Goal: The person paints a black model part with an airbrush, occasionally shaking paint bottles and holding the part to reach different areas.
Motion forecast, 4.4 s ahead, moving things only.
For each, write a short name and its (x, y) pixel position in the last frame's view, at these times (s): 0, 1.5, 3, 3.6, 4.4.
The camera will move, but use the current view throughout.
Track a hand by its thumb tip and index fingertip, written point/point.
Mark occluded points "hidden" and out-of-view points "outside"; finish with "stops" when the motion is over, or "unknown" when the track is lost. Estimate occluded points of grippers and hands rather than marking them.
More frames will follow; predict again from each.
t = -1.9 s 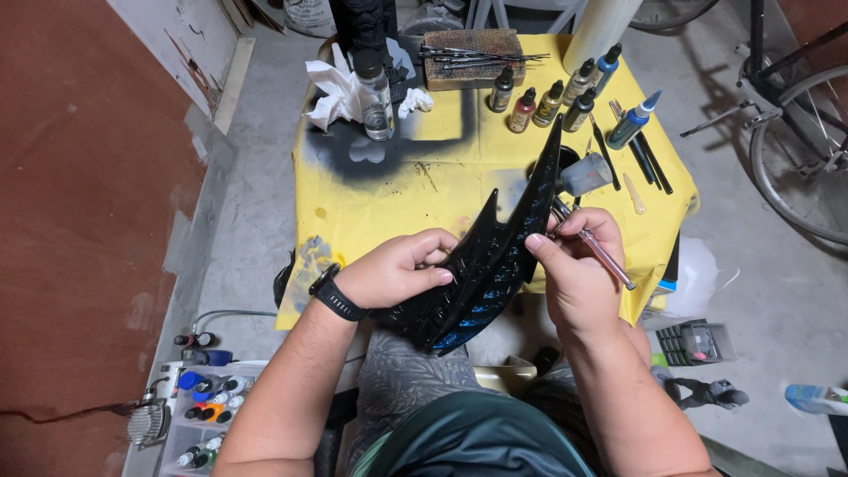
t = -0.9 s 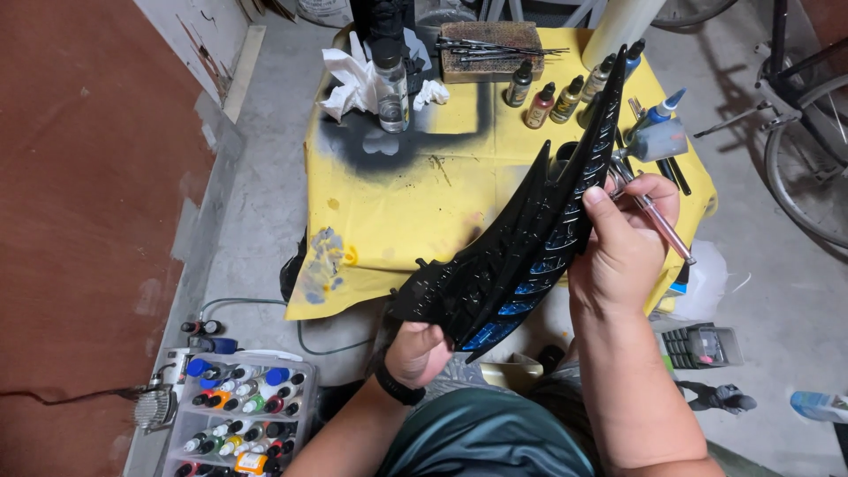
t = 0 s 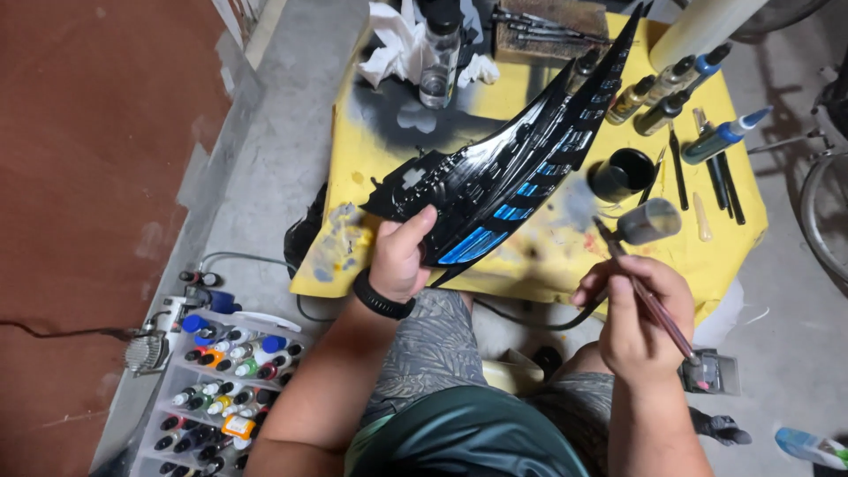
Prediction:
red-handled airbrush with paint cup: (635, 281) (566, 297) (568, 301) (562, 302) (549, 304)
left hand: (433, 208)/(439, 193) (454, 200)/(457, 182) (453, 204)/(456, 183) (452, 203)/(455, 183) (448, 214)/(451, 193)
right hand: (620, 279)/(625, 264) (550, 287)/(562, 273) (549, 293)/(565, 280) (549, 297)/(564, 284) (539, 301)/(551, 287)

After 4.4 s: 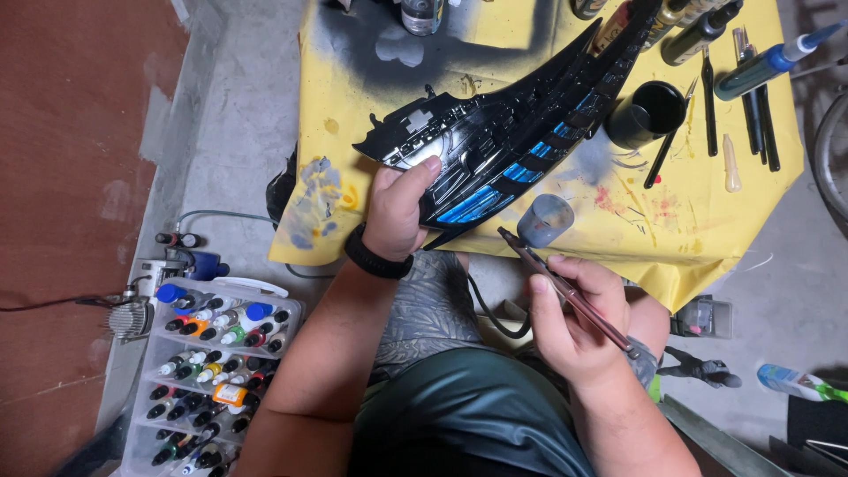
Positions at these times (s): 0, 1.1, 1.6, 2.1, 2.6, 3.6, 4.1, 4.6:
red-handled airbrush with paint cup: (555, 278) (542, 283) (559, 277) (555, 278) (544, 281) (574, 269) (579, 265) (596, 275)
right hand: (543, 274)/(558, 259) (526, 280)/(542, 263) (546, 272)/(565, 256) (544, 273)/(563, 256) (526, 278)/(542, 262) (550, 264)/(568, 249) (554, 258)/(575, 243) (577, 265)/(597, 244)

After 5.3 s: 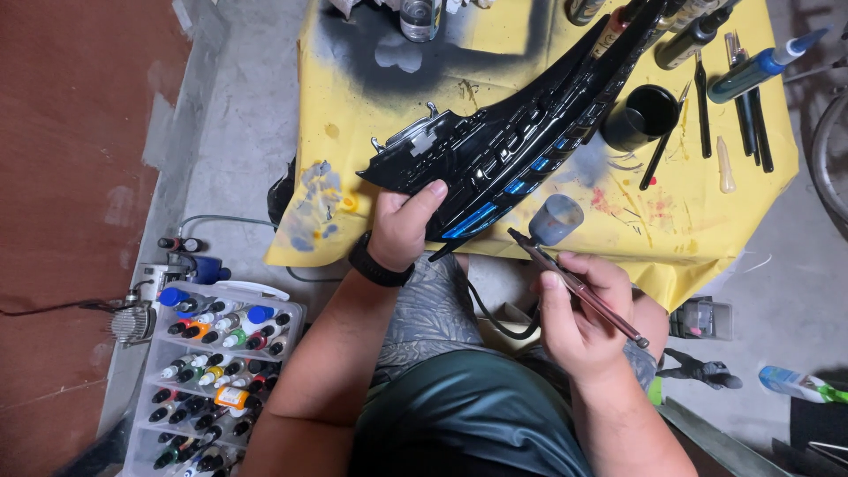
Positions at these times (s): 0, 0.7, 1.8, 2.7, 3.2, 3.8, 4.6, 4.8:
red-handled airbrush with paint cup: (567, 278) (576, 273) (560, 277) (549, 279) (549, 276) (559, 273) (579, 264) (581, 263)
right hand: (550, 273)/(565, 257) (558, 268)/(574, 254) (546, 273)/(561, 257) (540, 276)/(553, 256) (540, 275)/(553, 255) (549, 274)/(561, 256) (561, 261)/(577, 248) (566, 260)/(583, 246)

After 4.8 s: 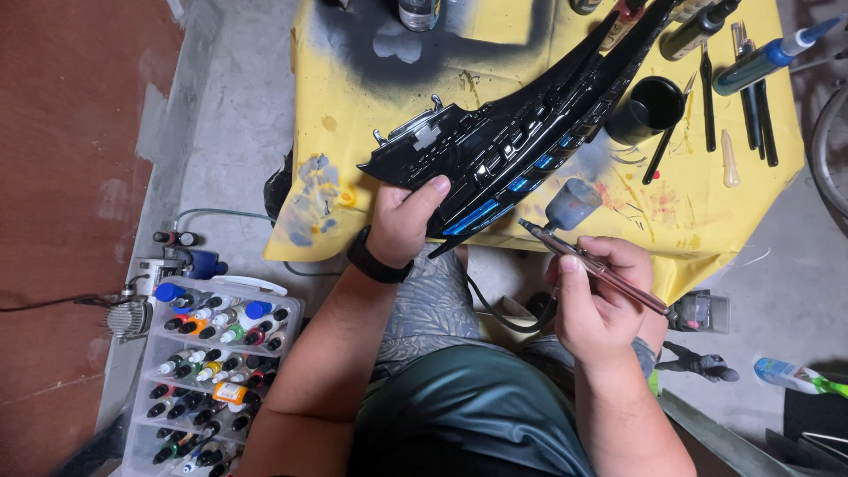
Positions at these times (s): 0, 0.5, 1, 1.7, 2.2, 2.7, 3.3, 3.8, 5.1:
red-handled airbrush with paint cup: (583, 260) (589, 256) (584, 262) (559, 275) (577, 270) (577, 267) (594, 272) (576, 271) (571, 269)
right hand: (568, 256)/(585, 242) (574, 254)/(592, 239) (565, 257)/(579, 237) (549, 274)/(567, 256) (557, 266)/(574, 249) (558, 262)/(575, 246) (577, 263)/(594, 241) (562, 263)/(576, 244) (551, 261)/(567, 247)

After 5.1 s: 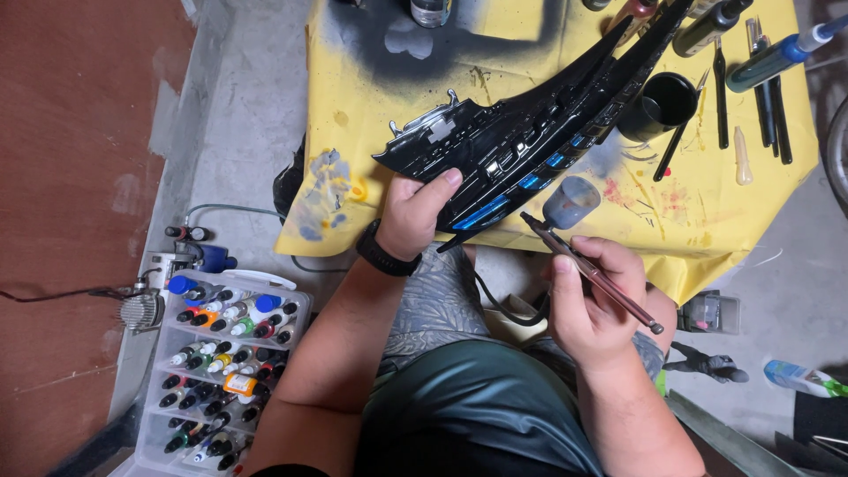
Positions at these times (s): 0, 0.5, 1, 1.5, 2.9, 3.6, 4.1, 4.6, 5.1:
black wing-shaped model part with blue panels: (523, 135) (523, 135) (524, 134) (523, 135) (523, 136) (523, 135) (505, 151) (469, 146) (468, 144)
red-handled airbrush with paint cup: (582, 264) (580, 263) (573, 267) (564, 271) (569, 264) (583, 259) (604, 291) (589, 292) (589, 286)
left hand: (458, 172)/(461, 142) (458, 172)/(460, 142) (460, 171)/(463, 142) (457, 170)/(460, 142) (459, 171)/(463, 143) (460, 170)/(463, 142) (451, 207)/(436, 159) (436, 209)/(411, 170) (430, 197)/(390, 159)
right hand: (562, 256)/(578, 242) (559, 255)/(574, 241) (557, 259)/(573, 245) (547, 265)/(564, 248) (551, 261)/(567, 242) (563, 253)/(581, 237) (583, 285)/(601, 260) (567, 288)/(581, 260) (567, 277)/(578, 255)

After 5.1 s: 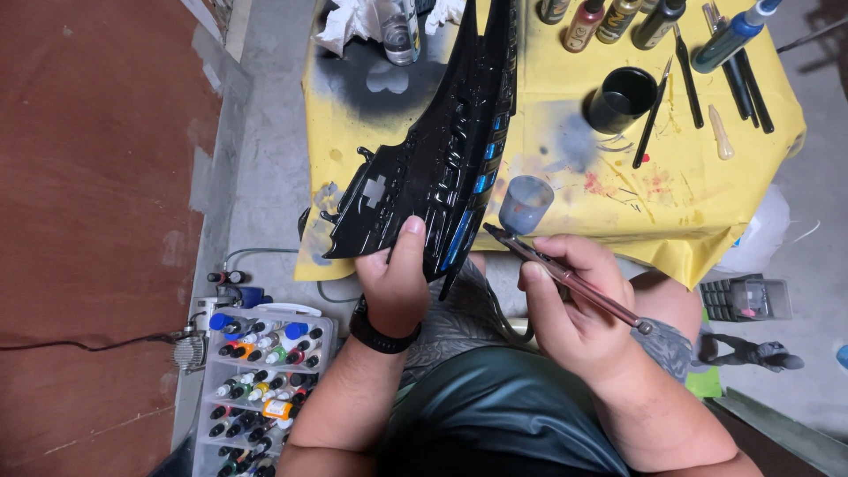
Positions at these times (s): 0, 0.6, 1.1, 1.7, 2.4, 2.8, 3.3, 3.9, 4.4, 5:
red-handled airbrush with paint cup: (555, 269) (554, 262) (548, 267) (545, 270) (543, 274) (541, 275) (537, 279) (533, 285) (531, 290) (545, 269)
right hand: (534, 263)/(541, 243) (533, 257)/(539, 239) (530, 262)/(536, 242) (528, 266)/(534, 246) (524, 273)/(529, 251) (524, 274)/(529, 255) (519, 277)/(524, 258) (516, 283)/(519, 264) (513, 287)/(516, 269) (524, 269)/(529, 248)

